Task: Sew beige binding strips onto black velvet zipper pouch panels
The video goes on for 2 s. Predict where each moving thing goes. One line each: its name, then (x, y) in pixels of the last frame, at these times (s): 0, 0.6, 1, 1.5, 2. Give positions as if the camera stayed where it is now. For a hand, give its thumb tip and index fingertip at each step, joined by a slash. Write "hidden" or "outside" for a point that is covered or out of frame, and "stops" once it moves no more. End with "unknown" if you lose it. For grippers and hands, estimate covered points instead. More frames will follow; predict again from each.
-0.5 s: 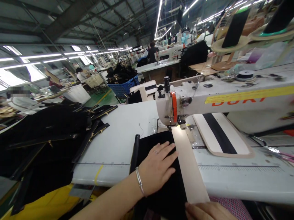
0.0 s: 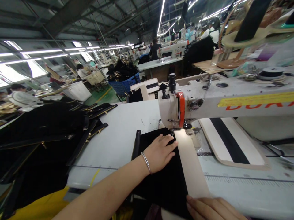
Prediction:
black velvet zipper panel: (159, 168) (156, 157) (156, 145) (154, 130) (153, 119)
beige backed panel: (191, 168) (189, 161) (186, 148) (183, 137) (181, 134)
left hand: (174, 154)/(179, 144) (176, 202)/(183, 197) (176, 183)/(181, 182) (172, 158)/(176, 158) (168, 139)/(173, 141)

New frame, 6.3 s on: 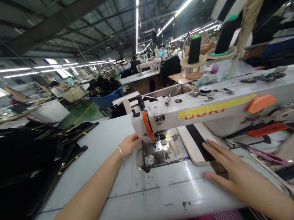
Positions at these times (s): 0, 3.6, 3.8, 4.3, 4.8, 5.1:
beige panel with black stripe: (200, 142) (164, 183) (167, 185) (169, 189) (177, 191) (177, 190)
black velvet zipper panel: hidden hidden (116, 202) (94, 190) (146, 199) (147, 196)
right hand: (210, 172)/(207, 146) (164, 166)/(158, 153) (163, 165)/(157, 153) (163, 163)/(156, 153) (162, 165)/(157, 151) (160, 167)/(156, 150)

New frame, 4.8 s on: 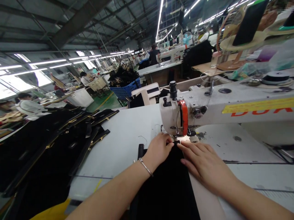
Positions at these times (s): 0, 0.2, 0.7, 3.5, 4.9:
beige panel with black stripe: (202, 193) (202, 191) (202, 191) (190, 156) (190, 139)
black velvet zipper panel: (165, 189) (166, 187) (166, 188) (159, 150) (155, 121)
left hand: (173, 144)/(173, 144) (171, 142)/(172, 141) (171, 143)/(172, 143) (179, 195)/(187, 189) (171, 140)/(176, 141)
right hand: (184, 161)/(179, 146) (182, 163)/(178, 145) (182, 163)/(178, 145) (201, 201)/(189, 187) (185, 153)/(180, 142)

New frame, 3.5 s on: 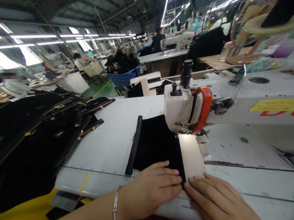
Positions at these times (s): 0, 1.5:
beige panel with black stripe: (192, 156) (192, 137)
black velvet zipper panel: (157, 147) (154, 114)
left hand: (176, 199)/(185, 192) (170, 136)/(175, 137)
right hand: (200, 207)/(187, 190) (185, 151)/(180, 139)

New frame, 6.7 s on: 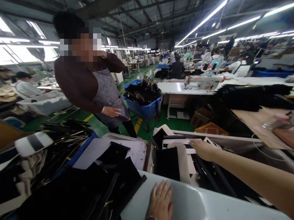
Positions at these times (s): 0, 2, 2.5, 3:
left hand: (170, 205)/(174, 188) (168, 197)/(170, 188) unknown

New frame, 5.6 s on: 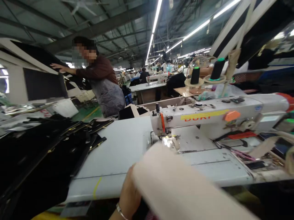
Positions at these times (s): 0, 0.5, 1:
beige backed panel: (188, 189) (166, 189) (175, 185)
left hand: (139, 173)/(141, 163) (143, 159)/(144, 156) (163, 158)/(166, 151)

